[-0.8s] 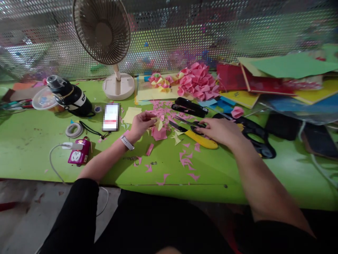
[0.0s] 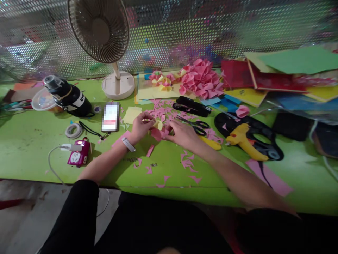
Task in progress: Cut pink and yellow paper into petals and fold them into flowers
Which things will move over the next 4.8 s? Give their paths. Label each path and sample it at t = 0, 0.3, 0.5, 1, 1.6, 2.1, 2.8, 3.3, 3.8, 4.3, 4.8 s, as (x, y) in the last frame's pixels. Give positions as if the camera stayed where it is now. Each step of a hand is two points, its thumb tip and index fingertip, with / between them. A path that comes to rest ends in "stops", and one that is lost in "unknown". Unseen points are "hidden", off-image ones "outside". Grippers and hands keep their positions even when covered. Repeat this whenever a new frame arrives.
pink paper piece (petal): (163, 133) (166, 132) (171, 134) (171, 137) (173, 129) (172, 127) (171, 129) (171, 129) (172, 131) (172, 129) (172, 127)
left hand: (156, 121)/(152, 120) (157, 122)/(153, 122) (158, 123)/(156, 122) (173, 133)/(169, 137) (171, 129)/(170, 131) (169, 126)/(172, 129) (175, 134)/(175, 135) (174, 134)/(174, 136) (174, 135)/(174, 138) (172, 134)/(170, 137) (168, 134)/(167, 136)
right hand: (162, 137)/(166, 132) (169, 133)/(171, 134) (175, 132)/(175, 133) (175, 131)/(173, 130) (173, 135)/(170, 134) (175, 130)/(175, 132) (174, 130)/(176, 133) (175, 130)/(176, 133) (171, 134)/(177, 137) (174, 133)/(178, 139) (176, 130)/(180, 136)

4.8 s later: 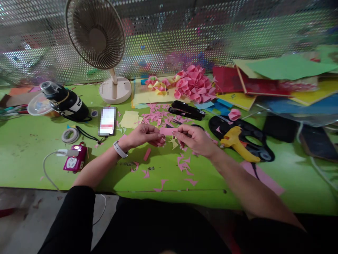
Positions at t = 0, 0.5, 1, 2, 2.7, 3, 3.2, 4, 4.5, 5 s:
pink paper piece (petal): (167, 131) (167, 127) (166, 132) (167, 134) (167, 135) (167, 135) (167, 135) (167, 143) (169, 139) (168, 135)
left hand: (164, 138)/(163, 140) (165, 129)/(166, 131) (166, 132)/(164, 137) (169, 138)/(171, 139) (170, 141)/(173, 140) (169, 140)/(172, 141) (169, 140)/(172, 141) (175, 150)/(173, 153) (174, 144)/(173, 148) (170, 140)/(169, 142)
right hand: (172, 134)/(175, 140) (171, 132)/(170, 136) (175, 137)/(172, 126) (169, 136)/(170, 137) (168, 134)/(170, 137) (167, 135)/(170, 138) (168, 135)/(173, 136) (167, 140)/(174, 147) (169, 137)/(174, 144) (169, 136)/(175, 144)

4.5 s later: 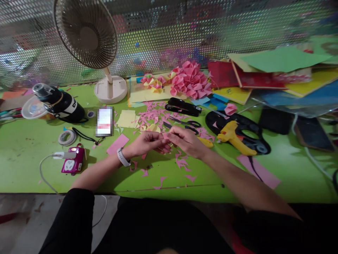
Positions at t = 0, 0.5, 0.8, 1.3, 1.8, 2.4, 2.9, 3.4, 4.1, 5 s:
black-handled scissors: (186, 125) (186, 125) (187, 125) (187, 124) (180, 128) (166, 135) stops
pink paper piece (petal): (165, 138) (164, 133) (155, 124) (152, 122) (151, 120) (151, 122) (151, 123) stops
left hand: (171, 143)/(170, 146) (167, 138)/(166, 140) (156, 121)/(156, 124) (151, 118)/(152, 122) (152, 120)/(153, 124) (153, 122)/(152, 127) (154, 123)/(153, 129) (153, 122)/(154, 127) stops
right hand: (166, 135)/(171, 142) (166, 134)/(172, 142) (190, 125)/(193, 125) (195, 131)/(196, 128) unknown

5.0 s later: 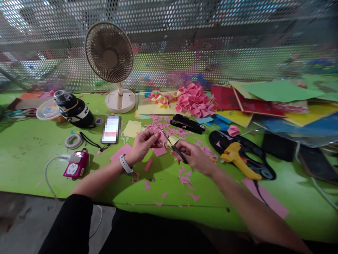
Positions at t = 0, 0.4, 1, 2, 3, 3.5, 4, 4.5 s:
black-handled scissors: (174, 147) (174, 148) (174, 148) hidden (191, 138) stops
yellow paper petal: hidden hidden hidden hidden hidden hidden (176, 140) (175, 124)
pink paper piece (petal): (161, 136) (161, 136) (160, 137) (159, 136) (169, 145) (173, 142) (199, 125) (196, 124)
left hand: (162, 135)/(160, 139) (162, 135)/(160, 138) (163, 135)/(160, 137) (158, 129)/(160, 136) (170, 144)/(169, 142) (173, 140)/(172, 134) (182, 146)/(180, 136) (177, 127)/(175, 130)

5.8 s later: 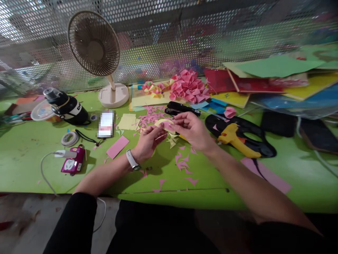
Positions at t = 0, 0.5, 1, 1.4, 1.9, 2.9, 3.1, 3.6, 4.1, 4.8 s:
yellow paper petal: (164, 123) (166, 142) (162, 142) (163, 140) (163, 141) (162, 141) (162, 141) (166, 153) (166, 156) (162, 147)
pink paper piece (petal): (169, 127) (164, 141) (161, 142) (163, 142) (163, 143) (162, 142) (162, 142) (163, 151) (164, 154) (160, 146)
left hand: (164, 125)/(159, 130) (163, 141)/(161, 145) (162, 143)/(161, 145) (160, 143)/(160, 144) (160, 143)/(160, 144) (160, 142)/(159, 145) (161, 143)/(160, 145) (164, 149)/(160, 152) (162, 155)/(158, 156) (158, 149)/(154, 151)
right hand: (169, 126)/(174, 120) (165, 141)/(164, 135) (162, 143)/(160, 138) (162, 142)/(160, 138) (162, 143)/(160, 138) (161, 142)/(160, 140) (161, 143)/(160, 141) (161, 148)/(165, 149) (161, 152)/(166, 153) (168, 139)/(170, 139)

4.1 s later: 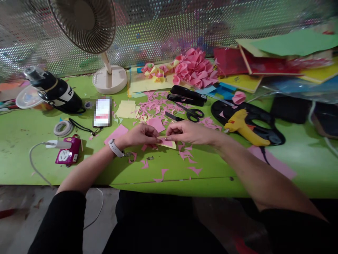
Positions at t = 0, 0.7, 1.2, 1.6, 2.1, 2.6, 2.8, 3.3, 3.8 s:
yellow paper petal: (168, 145) (164, 135) (163, 135) (157, 127) (166, 139) (167, 148) (168, 147) hidden hidden
pink paper piece (petal): (166, 143) (162, 134) (160, 134) (155, 127) (164, 140) (166, 146) (167, 145) hidden hidden
black stapler: (187, 96) (187, 96) (185, 94) (184, 124) (183, 144) (186, 146) (189, 149) (184, 146) (185, 146)
left hand: (164, 144)/(159, 145) (160, 137)/(155, 139) (158, 137)/(154, 138) (152, 126)/(150, 126) (164, 140)/(161, 143) (167, 146)/(165, 148) (167, 146)/(164, 146) (169, 146)/(164, 144) (169, 147)/(163, 143)
right hand: (163, 140)/(169, 141) (171, 126)/(172, 127) (175, 99)/(178, 92) (185, 128)/(182, 121) (184, 147)/(180, 142) (177, 145)/(177, 136) (167, 126)/(167, 126) (157, 125)/(155, 118) (157, 125)/(154, 120)

